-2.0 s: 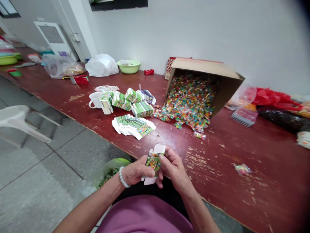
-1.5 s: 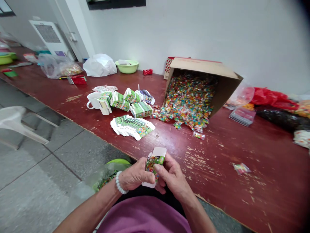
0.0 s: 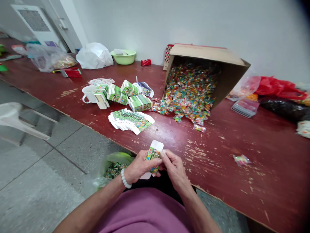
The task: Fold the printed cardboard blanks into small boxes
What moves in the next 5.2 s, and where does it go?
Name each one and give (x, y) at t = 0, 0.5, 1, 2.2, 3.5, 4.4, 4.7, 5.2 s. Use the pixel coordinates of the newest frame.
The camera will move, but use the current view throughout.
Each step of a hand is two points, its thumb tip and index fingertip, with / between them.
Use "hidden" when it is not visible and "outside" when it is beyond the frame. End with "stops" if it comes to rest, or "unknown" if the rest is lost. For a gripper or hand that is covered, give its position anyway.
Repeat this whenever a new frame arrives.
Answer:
green printed candy box: (154, 159) (157, 158) (155, 171) (153, 166) (128, 186) (145, 170) stops
small clear packet of colorful candy: (200, 128) (200, 128) (200, 128) (200, 128) (195, 129) (144, 161) hidden hidden
left hand: (164, 160)/(160, 162) (159, 159)/(156, 146) (159, 158)/(157, 155) (157, 149)/(164, 149) (127, 193)/(131, 184) (150, 169)/(153, 162) (144, 153)/(152, 161) (146, 155)/(153, 153)
right hand: (162, 153)/(157, 156) (163, 154)/(163, 148) (161, 156)/(161, 155) (159, 154)/(162, 157) (191, 130)/(194, 132) (155, 164)/(151, 157) (152, 166)/(153, 157) (150, 164)/(151, 157)

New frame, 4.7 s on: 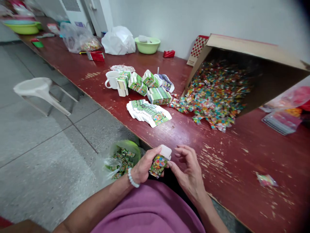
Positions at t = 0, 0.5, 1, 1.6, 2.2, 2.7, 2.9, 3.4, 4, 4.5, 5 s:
green printed candy box: (158, 164) (160, 166) (166, 174) (162, 170) hidden hidden hidden hidden hidden hidden hidden
green printed candy box: (157, 115) (157, 115) (157, 115) (157, 115) (157, 115) (157, 115) (157, 115) (159, 116) (165, 129) (169, 164) (169, 160)
clear plastic bag of green boxes: (120, 162) (120, 162) (120, 162) (120, 162) (120, 162) (118, 162) (118, 162) (127, 162) stops
left hand: (162, 147)/(168, 156) (165, 150)/(170, 149) (172, 156)/(182, 161) (164, 150)/(171, 152) (130, 151)/(129, 149) unknown
right hand: (169, 162)/(171, 153) (168, 159)/(168, 152) (171, 166)/(171, 167) (158, 176)/(164, 156) (160, 174)/(166, 156) (161, 174)/(164, 159) (162, 175)/(163, 162) (165, 173)/(163, 164) (181, 150)/(186, 140) (177, 154)/(175, 142) (174, 159)/(170, 153)

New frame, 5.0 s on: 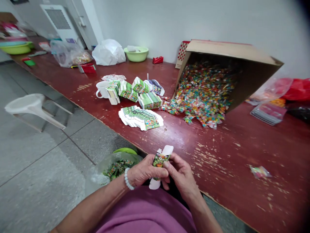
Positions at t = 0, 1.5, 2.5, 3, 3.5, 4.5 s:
green printed candy box: (160, 163) (163, 168) (165, 157) (165, 168) (159, 171) (161, 169)
left hand: (169, 176)/(169, 177) (172, 189)/(170, 177) (168, 160)/(160, 142) (167, 160)/(166, 154) (160, 148)/(169, 152) (167, 151)/(171, 150)
right hand: (163, 162)/(161, 156) (169, 179)/(167, 173) (170, 155)/(171, 145) (171, 155)/(171, 149) (168, 159)/(165, 163) (168, 159)/(166, 159)

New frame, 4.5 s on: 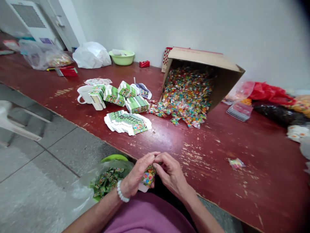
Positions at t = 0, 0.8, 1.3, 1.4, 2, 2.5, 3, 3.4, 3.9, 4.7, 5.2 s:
green printed candy box: (148, 175) (141, 161) (134, 183) (136, 183) (146, 171) (146, 168) (147, 171) (142, 172) (141, 173) (139, 176) (139, 177)
small clear packet of colorful candy: (175, 121) (173, 121) (169, 125) (168, 129) (155, 166) (150, 167) hidden hidden hidden hidden hidden
left hand: (154, 155)/(159, 154) (142, 156)/(140, 152) (134, 189)/(135, 185) (136, 188)/(135, 182) (147, 179)/(151, 172) (146, 179)/(153, 169) (149, 180)/(155, 167) (147, 170)/(151, 161) (145, 157)/(149, 151) (142, 153)/(154, 153) (141, 159)/(147, 157)
right hand: (156, 163)/(153, 164) (178, 125)/(177, 124) (169, 128)/(171, 126) (168, 130)/(170, 129) (162, 160)/(159, 161) (158, 166)/(153, 167) (156, 163)/(151, 161) (152, 168)/(149, 163) (147, 165)/(147, 167) (142, 164)/(144, 166) (137, 186)/(139, 161)

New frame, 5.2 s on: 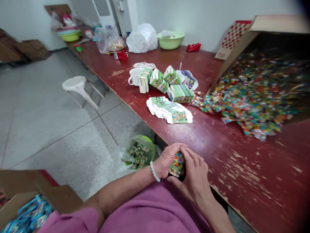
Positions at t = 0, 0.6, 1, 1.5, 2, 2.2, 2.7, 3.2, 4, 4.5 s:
green printed candy box: (179, 115) (179, 115) (179, 115) (180, 113) (190, 158) (192, 164) (192, 160) (197, 156) (193, 166) (190, 163)
left hand: (183, 148)/(187, 148) (137, 137)/(138, 133) (163, 123)/(164, 118) (180, 120)/(176, 114) (200, 175)/(203, 172) (200, 180)/(204, 183) (206, 179)/(203, 176) (201, 159)/(194, 141) (201, 158)/(194, 147) (195, 145)/(201, 150)
right hand: (172, 170)/(180, 149) (179, 159)/(185, 143) (180, 160)/(181, 149) (185, 157)/(186, 146) (200, 149)/(196, 142) (202, 155)/(198, 140) (202, 161)/(202, 142) (208, 153)/(205, 144) (205, 156)/(203, 157) (203, 154)/(200, 155)

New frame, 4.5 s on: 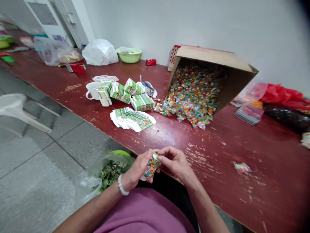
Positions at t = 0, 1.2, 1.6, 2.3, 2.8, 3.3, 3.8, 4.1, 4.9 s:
green printed candy box: (151, 168) hidden hidden (132, 160) (144, 163) (139, 165) (137, 171) (141, 171) (137, 174)
small clear packet of colorful candy: hidden hidden hidden (167, 117) (147, 152) hidden hidden hidden hidden
handful of colorful candy packets: (163, 109) (161, 109) (163, 113) (174, 131) stops
right hand: (158, 156)/(159, 157) (157, 100)/(155, 98) (155, 104)/(154, 104) (170, 116)/(169, 119) (155, 151)/(151, 149) (149, 159)/(148, 160) (146, 161)/(145, 162) (145, 159)/(148, 162) (138, 182)/(141, 156)

